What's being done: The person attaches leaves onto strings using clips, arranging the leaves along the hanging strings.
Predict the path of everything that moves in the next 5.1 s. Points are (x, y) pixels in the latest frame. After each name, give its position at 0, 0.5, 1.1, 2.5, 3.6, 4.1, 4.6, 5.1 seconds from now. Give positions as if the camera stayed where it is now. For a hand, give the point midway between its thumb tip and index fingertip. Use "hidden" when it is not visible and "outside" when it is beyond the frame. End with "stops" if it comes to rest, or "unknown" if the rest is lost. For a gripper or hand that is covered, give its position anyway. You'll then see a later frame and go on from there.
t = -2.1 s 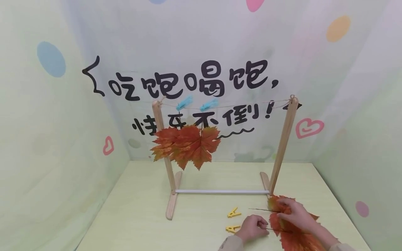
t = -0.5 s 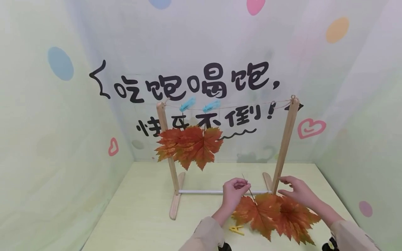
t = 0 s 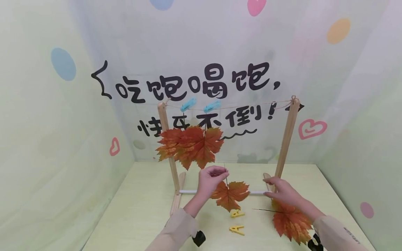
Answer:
orange-red maple leaf: (230, 195) (207, 190) (205, 195) (208, 197) (219, 185) (226, 175) (229, 168) (230, 158)
yellow clothespin: (237, 213) (237, 213) (236, 213) (238, 206) (247, 174) (245, 160) (243, 144) (245, 130)
left hand: (221, 171) (203, 172) (198, 176) (202, 175) (214, 158) (218, 146) (220, 138) (224, 126)
right hand: (256, 187) (236, 202) (232, 212) (234, 205) (243, 173) (242, 157) (239, 142) (242, 130)

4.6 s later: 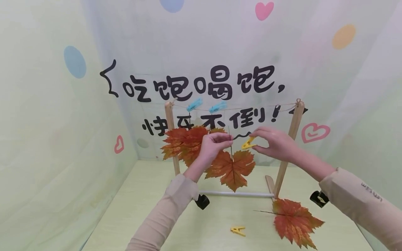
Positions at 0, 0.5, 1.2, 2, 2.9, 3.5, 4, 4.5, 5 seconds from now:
orange-red maple leaf: (233, 168) (235, 158) (239, 151) (238, 149) stops
yellow clothespin: (248, 144) (250, 131) (252, 121) (248, 106) (246, 103) (244, 105) stops
left hand: (225, 138) (229, 126) (234, 119) stops
right hand: (244, 143) (247, 131) (247, 121) (245, 105) (244, 101) stops

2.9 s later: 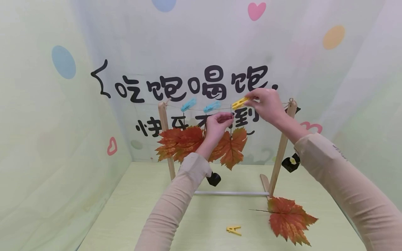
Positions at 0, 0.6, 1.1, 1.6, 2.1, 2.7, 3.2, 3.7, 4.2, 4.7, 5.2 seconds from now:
left hand: (227, 117) (226, 117) (226, 117) (227, 118) (226, 120) (225, 127) (235, 140) (241, 158) (244, 172) (245, 186) (246, 202)
right hand: (238, 101) (236, 102) (235, 102) (235, 101) (238, 101) (248, 114) (255, 138) (263, 157) (266, 169) (270, 180) (269, 190)

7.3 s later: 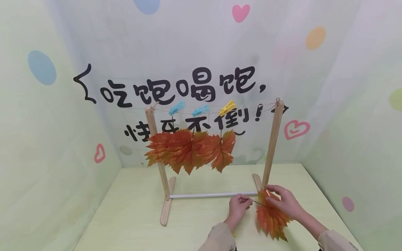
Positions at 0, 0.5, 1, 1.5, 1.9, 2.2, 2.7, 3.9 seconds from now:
orange-red maple leaf: (273, 214) (262, 208) (247, 203) (220, 197) (207, 198) (200, 199) (199, 201) (202, 205)
left hand: (244, 199) (242, 186) (232, 179) (211, 177) (197, 179) (190, 181) (188, 184) (196, 187)
right hand: (258, 191) (257, 186) (251, 181) (244, 187) (233, 197) (223, 209) (221, 224) (228, 225)

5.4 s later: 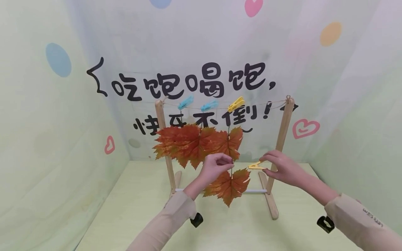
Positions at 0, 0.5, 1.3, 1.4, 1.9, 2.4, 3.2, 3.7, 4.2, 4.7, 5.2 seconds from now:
orange-red maple leaf: (230, 185) (241, 178) (250, 168) (251, 166) (255, 154) (256, 147) (254, 144) stops
yellow clothespin: (256, 166) (263, 150) (270, 133) (271, 132) (271, 120) (273, 115) (272, 105) (272, 100) (270, 99) (268, 99) (267, 101)
left hand: (226, 163) (238, 153) (246, 139) (247, 137) (250, 126) (250, 116) (249, 115) (252, 114) stops
right hand: (254, 166) (259, 150) (270, 133) (270, 132) (270, 121) (272, 116) (270, 105) (270, 98) (268, 97) (265, 97) (264, 98)

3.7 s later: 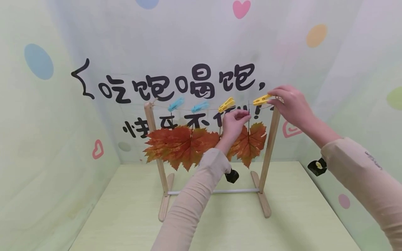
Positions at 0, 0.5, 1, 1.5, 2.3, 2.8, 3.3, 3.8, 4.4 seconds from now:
left hand: (243, 114) (243, 115) (243, 115) (244, 115) (243, 116) (241, 117) (238, 122) (225, 134) (182, 150)
right hand: (260, 99) (257, 98) (255, 97) (254, 99) (254, 97) (254, 98) (256, 106) (262, 115) (258, 138)

